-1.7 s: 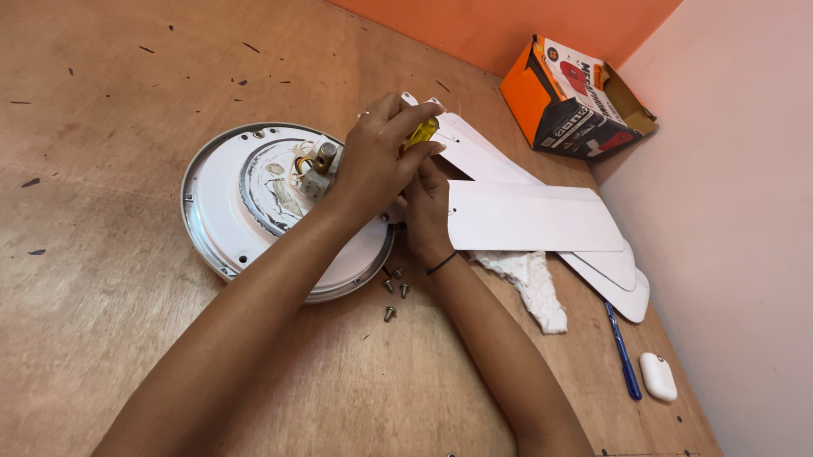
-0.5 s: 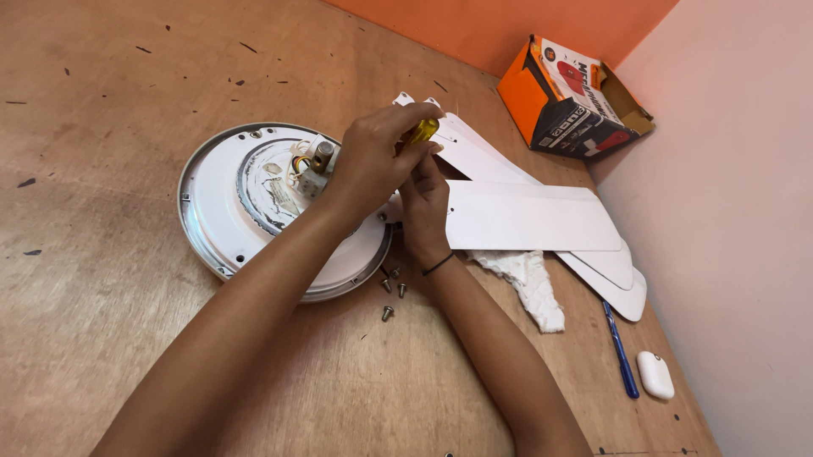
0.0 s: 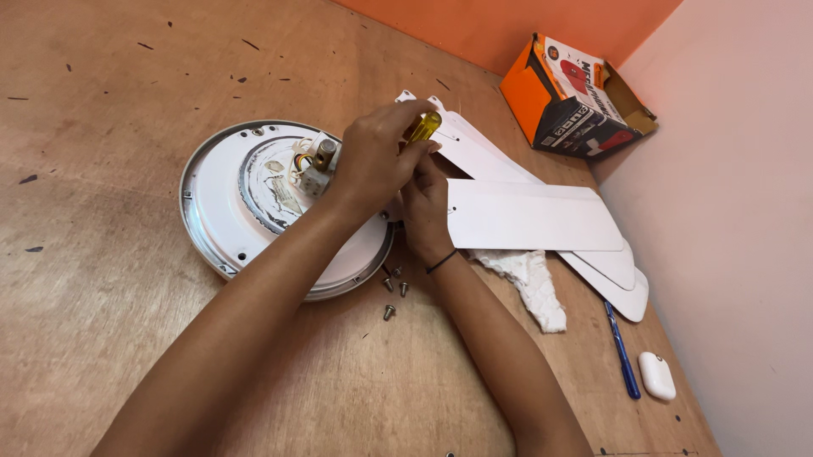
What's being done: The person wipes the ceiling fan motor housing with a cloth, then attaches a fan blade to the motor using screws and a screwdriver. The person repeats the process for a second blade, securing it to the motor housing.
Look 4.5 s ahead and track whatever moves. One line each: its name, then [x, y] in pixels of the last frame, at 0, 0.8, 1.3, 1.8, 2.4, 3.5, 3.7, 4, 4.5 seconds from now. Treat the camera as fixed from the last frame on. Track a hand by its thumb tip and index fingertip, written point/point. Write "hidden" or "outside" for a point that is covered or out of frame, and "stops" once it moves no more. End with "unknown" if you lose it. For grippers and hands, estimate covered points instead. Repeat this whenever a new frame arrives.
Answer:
yellow-handled screwdriver: [420, 133] [423, 135] [427, 146] [431, 147] [425, 143] [426, 145] [427, 144] [428, 146] [428, 139]
left hand: [435, 142]/[432, 106] [441, 141]/[443, 107] [437, 150]/[451, 122] [445, 155]/[457, 132] [440, 148]/[448, 126] [445, 153]/[450, 131] [444, 152]/[449, 132] [443, 155]/[451, 134] [445, 142]/[456, 130]
right hand: [398, 164]/[391, 148] [402, 167]/[394, 169] [419, 175]/[399, 177] [435, 176]/[406, 156] [409, 171]/[398, 153] [406, 180]/[394, 159] [406, 183]/[395, 164] [404, 182]/[395, 178] [401, 186]/[395, 174]

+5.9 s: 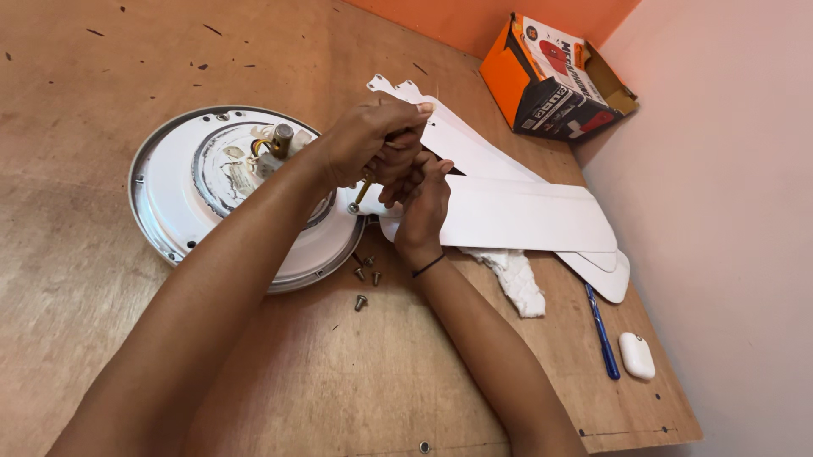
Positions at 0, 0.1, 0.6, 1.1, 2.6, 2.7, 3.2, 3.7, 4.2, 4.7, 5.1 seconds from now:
left hand: [425, 105]/[383, 141] [419, 103]/[377, 139] [385, 29]/[377, 79] [376, 58]/[384, 110] [397, 75]/[408, 99] [397, 79]/[407, 103] [397, 83]/[407, 108] [402, 86]/[388, 117] [418, 87]/[394, 120] [423, 103]/[400, 128] [428, 95]/[401, 128]
right hand: [455, 161]/[397, 164] [453, 161]/[397, 167] [439, 155]/[392, 164] [429, 151]/[389, 163] [364, 176]/[363, 164] [363, 176]/[362, 166] [372, 173]/[364, 165] stops

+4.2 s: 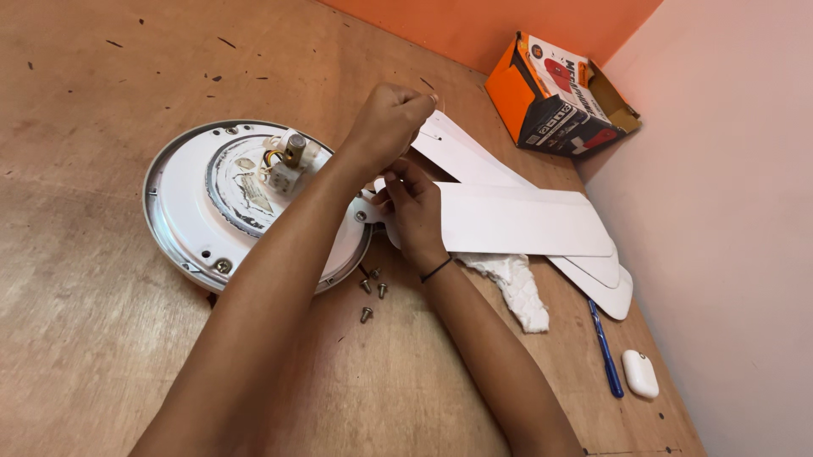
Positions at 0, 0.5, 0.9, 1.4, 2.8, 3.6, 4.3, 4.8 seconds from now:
yellow-handled screwdriver: [377, 179] [373, 179] hidden hidden [374, 185] [370, 177] [406, 161] [417, 171]
left hand: [432, 96]/[407, 128] [436, 113]/[413, 136] [442, 105]/[414, 137] [429, 107]/[412, 132] [415, 74]/[391, 127] [469, 101]/[422, 134] [442, 130]/[423, 117] [346, 90]/[339, 83]
right hand: [387, 174]/[378, 169] [386, 173]/[378, 167] [382, 177]/[375, 170] [384, 175]/[377, 171] [385, 188]/[376, 176] [385, 188]/[377, 176] [385, 176]/[382, 172] [395, 211]/[393, 198]

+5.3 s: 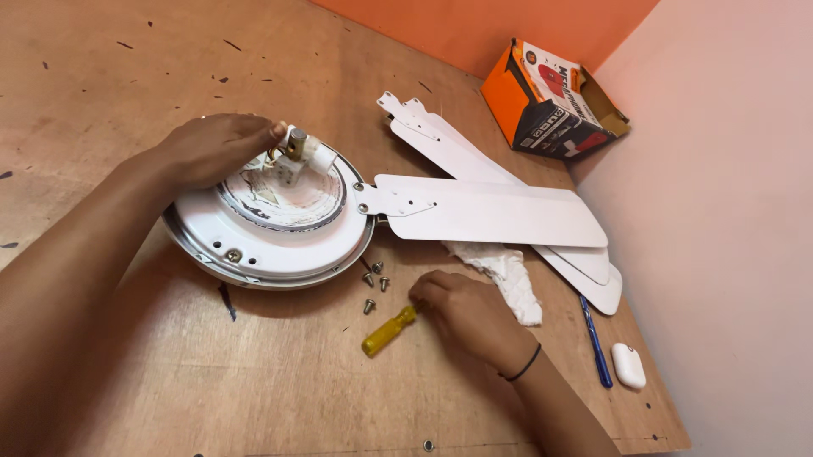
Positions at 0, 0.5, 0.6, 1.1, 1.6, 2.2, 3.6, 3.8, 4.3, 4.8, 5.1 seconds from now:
round white fan motor housing: [271, 208] [269, 205] [267, 208] [252, 244] [234, 279] [214, 285] [269, 204] [269, 207] [271, 206] [263, 199] [263, 199]
white fan blade: [490, 212] [512, 196] [506, 188] [437, 120] [370, 110] [99, 56] [71, 89] stops
white fan blade: [480, 170] [480, 170] [480, 170] [480, 170] [480, 170] [480, 170] [480, 170] [480, 170] [492, 174] hidden [410, 170]
small white wiping cloth: [483, 258] [483, 258] [483, 258] [483, 258] [483, 258] [483, 258] [475, 226] [501, 174] [489, 165] [478, 132] [438, 176]
left hand: [279, 130]/[273, 138] [265, 153]/[271, 121] [263, 161]/[266, 122] [240, 217]/[195, 164] [220, 311]/[162, 233] [242, 396]/[200, 296] [341, 272]/[359, 228] [339, 270]/[360, 228] [341, 275]/[361, 230] [360, 247]/[351, 209] [270, 155]/[334, 178]
right hand: [431, 309]/[419, 299] [448, 246]/[450, 226] [450, 221]/[438, 223] [414, 170]/[404, 173] [372, 161]/[360, 161] [289, 224]/[281, 205] [472, 233]/[472, 212] [506, 159]/[523, 156] [465, 174]/[461, 158] [504, 151]/[492, 130] [453, 200]/[445, 193]

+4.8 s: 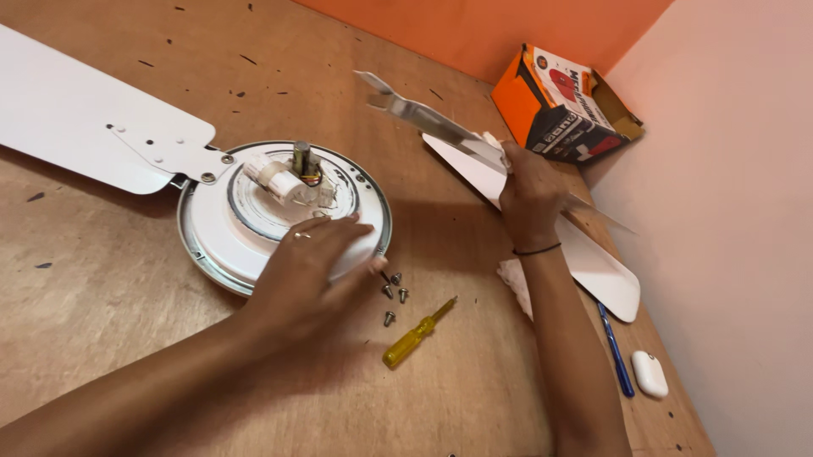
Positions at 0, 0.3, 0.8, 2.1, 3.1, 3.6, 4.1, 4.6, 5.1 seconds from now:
white fan blade: [495, 155] [432, 201] [425, 216] [444, 227] [445, 226] [437, 222] [449, 223] [450, 219] [458, 212]
small white wiping cloth: [493, 149] [454, 197] [432, 213] [562, 220] [572, 195] [555, 207] [459, 230] [522, 221] [483, 240]
left hand: [377, 268]/[367, 229] [288, 183]/[349, 199] [289, 198]/[314, 209] [333, 222]/[332, 230] [325, 250]/[320, 255] [314, 227]/[319, 236] [315, 225]/[321, 236] [323, 231]/[324, 237] [335, 236]/[331, 249]
right hand: [519, 165]/[506, 145] [469, 216]/[461, 210] [437, 252]/[437, 258] [559, 227]/[567, 214] [569, 220]/[568, 196] [557, 234]/[551, 208] [465, 273]/[447, 233] [516, 227]/[522, 201] [480, 257]/[478, 221]

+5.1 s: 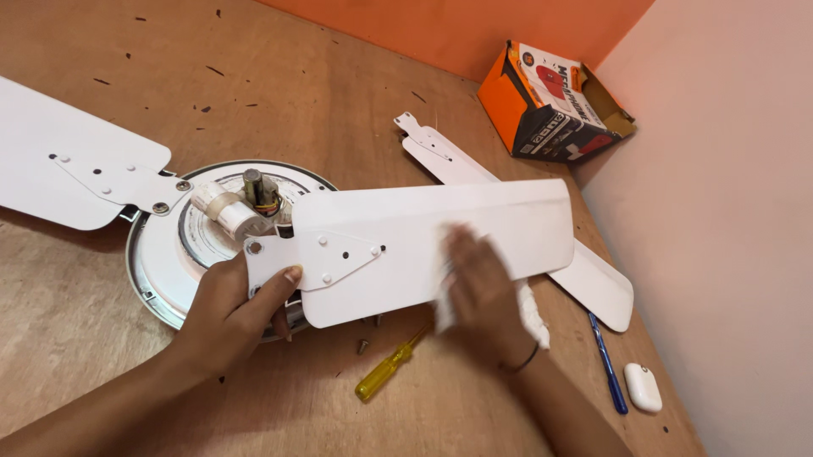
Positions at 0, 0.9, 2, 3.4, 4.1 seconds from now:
small white wiping cloth: [447, 273] [430, 196] [481, 210] [475, 217] [492, 239]
left hand: [294, 271]/[294, 282] [294, 273]/[291, 220] [303, 275]/[290, 224] [315, 280]/[294, 241] [306, 279]/[295, 237]
right hand: [456, 279]/[451, 241] [432, 216]/[435, 174] [483, 213]/[489, 197] [475, 214]/[477, 194] [487, 245]/[494, 217]

